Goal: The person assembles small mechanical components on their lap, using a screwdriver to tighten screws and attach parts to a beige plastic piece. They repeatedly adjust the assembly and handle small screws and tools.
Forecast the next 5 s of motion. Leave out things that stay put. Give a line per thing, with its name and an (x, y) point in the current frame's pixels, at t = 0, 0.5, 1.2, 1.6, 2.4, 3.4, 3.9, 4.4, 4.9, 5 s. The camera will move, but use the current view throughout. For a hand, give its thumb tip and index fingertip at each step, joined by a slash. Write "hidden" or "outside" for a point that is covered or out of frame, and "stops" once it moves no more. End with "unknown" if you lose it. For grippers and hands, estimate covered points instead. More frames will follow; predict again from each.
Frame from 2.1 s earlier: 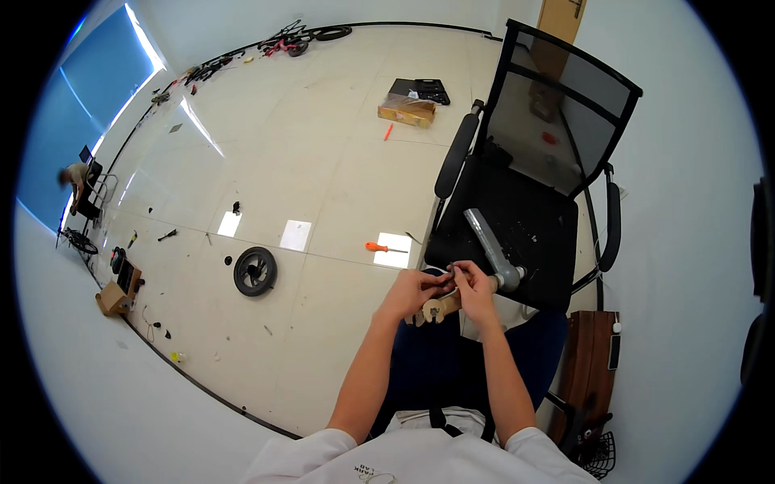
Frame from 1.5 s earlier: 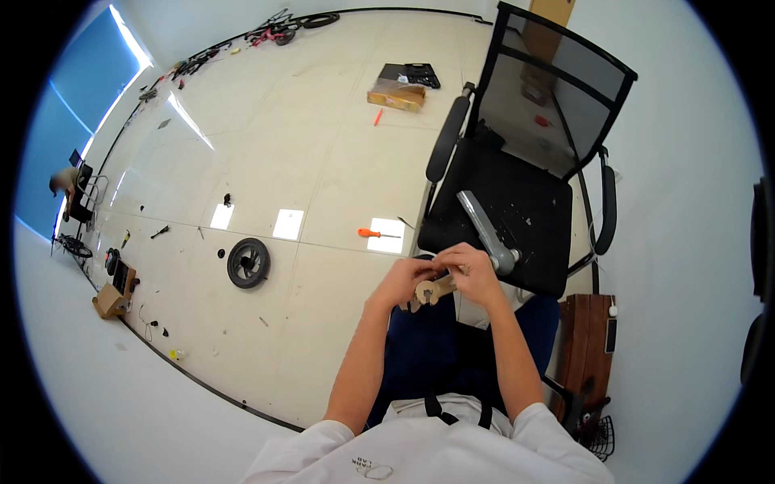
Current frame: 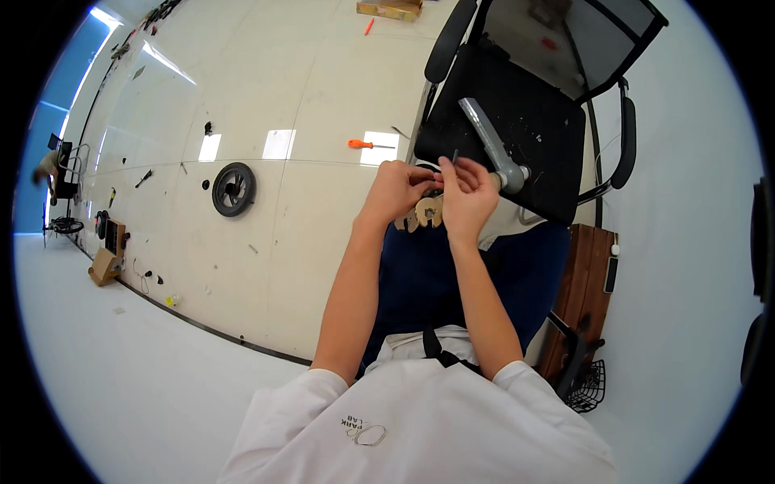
beige bicycle fork with grey frame tube: (436, 209) (447, 201) (451, 200) (446, 203) (449, 198) (450, 201) (446, 205) (449, 202) stops
black hex key: (454, 159) (447, 163) (436, 168) (440, 171) (443, 168) (444, 171) (436, 181) stops
left hand: (431, 184)/(433, 175) (427, 190)/(437, 178) (417, 171)/(423, 165) (416, 182)/(417, 171) (413, 193)/(422, 183) (415, 199)/(423, 183) stops
right hand: (444, 161)/(454, 161) (454, 181)/(433, 182) (453, 168)/(442, 154) (449, 159)/(446, 146) (453, 166)/(445, 137) (461, 145)/(448, 136) (439, 163)/(432, 150) (452, 173)/(444, 170) (461, 168)/(446, 160) (462, 160)/(446, 154)

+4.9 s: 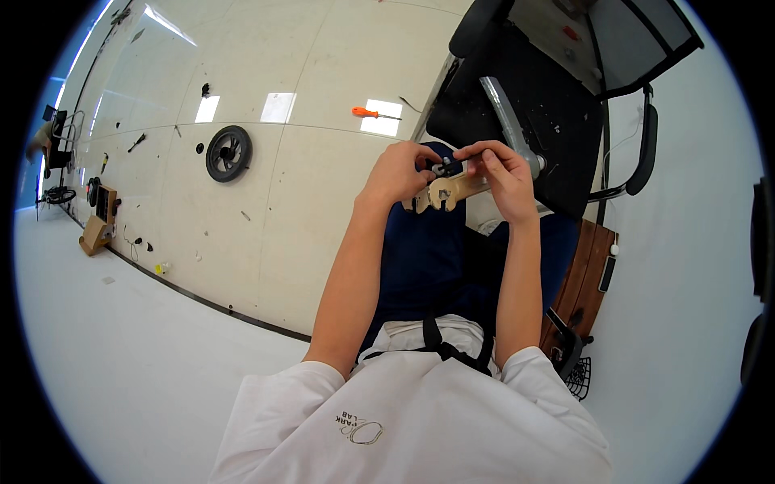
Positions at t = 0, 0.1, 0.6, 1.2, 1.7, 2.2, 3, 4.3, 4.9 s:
black hex key: (459, 161) (459, 161) (462, 157) (465, 167) (466, 166) (469, 152) (468, 168) (470, 165) (475, 168)
left hand: (430, 177)/(436, 162) (431, 177)/(437, 161) (437, 178)/(439, 165) (436, 177)/(438, 164) (435, 168)/(439, 159) (434, 169)/(437, 162) (433, 166)/(440, 163) (426, 166)/(428, 157) (446, 182)/(456, 168)
right hand: (483, 151)/(467, 141) (485, 143)/(467, 134) (478, 148)/(472, 150) (479, 186)/(478, 163) (475, 144)/(476, 137) (486, 164)/(490, 145) (481, 176)/(472, 158) (495, 170)/(485, 159) (481, 175)/(482, 162)

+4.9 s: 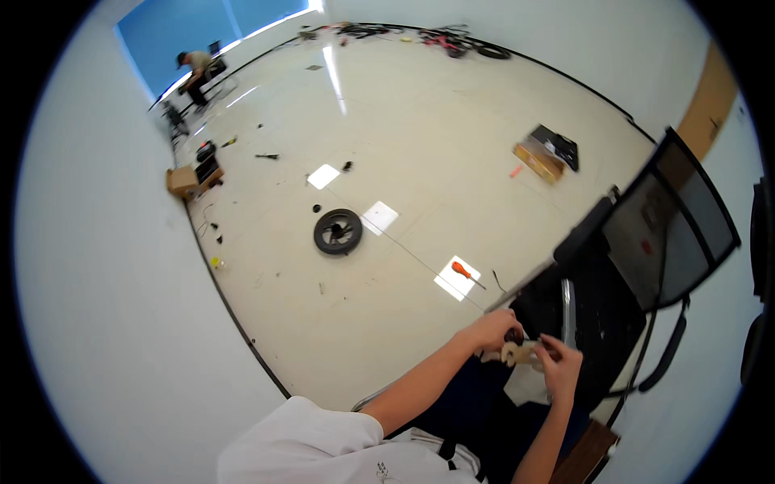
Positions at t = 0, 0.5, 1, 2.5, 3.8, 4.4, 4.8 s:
right hand: (536, 347)/(540, 338) (552, 321)/(542, 321) (540, 336)/(540, 334) (544, 346)/(541, 337) (541, 338)/(528, 350) (545, 349)/(548, 342) (542, 344)/(548, 346)

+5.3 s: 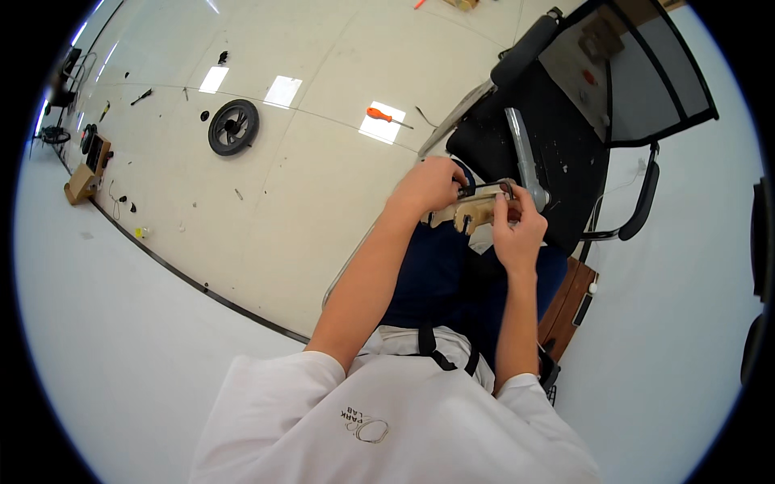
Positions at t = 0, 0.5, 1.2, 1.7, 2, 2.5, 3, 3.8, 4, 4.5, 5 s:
black hex key: (488, 185) (485, 199) (483, 203) (484, 202) (485, 203) (488, 202) (494, 202) (477, 201) (481, 202) (483, 204) (492, 199)
left hand: (456, 193)/(464, 188) (455, 194)/(465, 190) (455, 195)/(460, 184) (452, 193)/(457, 182) (450, 190)/(454, 179) (453, 188)/(456, 179) (458, 195)/(461, 183) (452, 190)/(444, 166) (454, 194)/(444, 170) stops
right hand: (499, 198)/(504, 187) (507, 207)/(495, 182) (501, 199)/(499, 205) (509, 190)/(496, 206) (511, 190)/(501, 195) (509, 202)/(501, 201) (508, 202)/(508, 192) (500, 219)/(490, 199) (496, 210)/(495, 199) (510, 196)/(500, 213) (497, 213)/(499, 201)

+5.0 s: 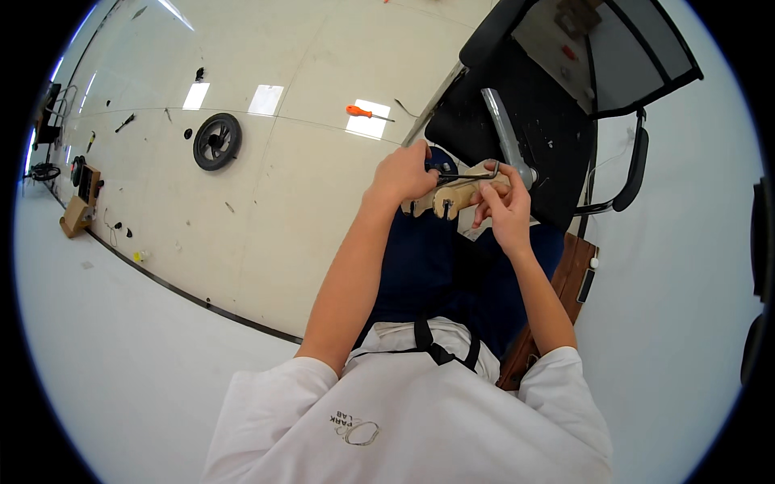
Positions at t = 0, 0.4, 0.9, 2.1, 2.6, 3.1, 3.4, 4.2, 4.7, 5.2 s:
beige bicycle fork with grey frame tube: (465, 194) (477, 190) (482, 183) (465, 190) (463, 191) (453, 192) (452, 191) (454, 191) (451, 191) (459, 191)
black hex key: (472, 177) (474, 175) (476, 172) (466, 171) (455, 170) (446, 174) (444, 171) (454, 170) (458, 167) (462, 163)
left hand: (432, 175)/(422, 158) (437, 176)/(432, 165) (437, 171)/(431, 161) (432, 172)/(426, 164) (428, 172)/(422, 164) (426, 179)/(419, 161) (422, 190)/(418, 166) (427, 183)/(420, 165) (435, 173)/(435, 164) (438, 175)/(437, 167)
right hand: (479, 190)/(480, 177) (497, 178)/(494, 155) (494, 163)/(489, 153) (479, 173)/(484, 171) (466, 170)/(483, 172) (454, 177)/(477, 183) (454, 172)/(473, 181) (462, 168)/(481, 180) (461, 155)/(473, 152) (479, 147)/(489, 175)

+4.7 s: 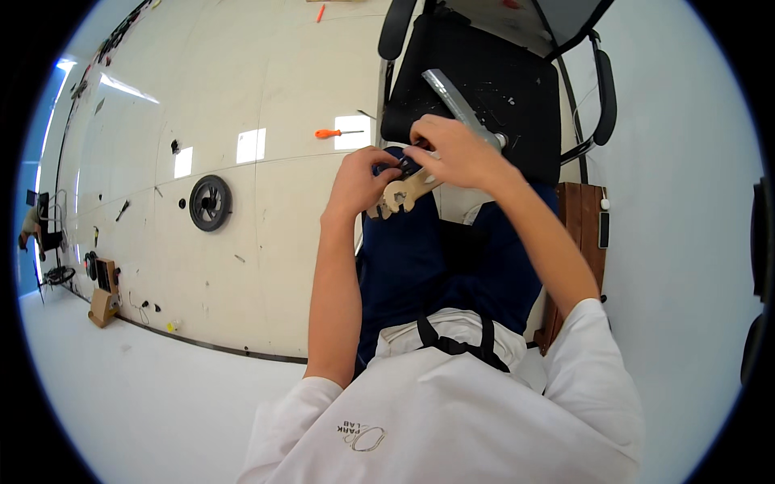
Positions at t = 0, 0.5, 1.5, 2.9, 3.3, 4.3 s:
black hex key: (412, 161) (414, 156) (412, 156) (399, 149) (403, 159) (418, 155)
right hand: (409, 150)/(421, 142) (422, 136)/(445, 158) (424, 129)/(425, 138) (412, 150)/(405, 150) (419, 160)/(408, 151) (433, 153)/(431, 134)

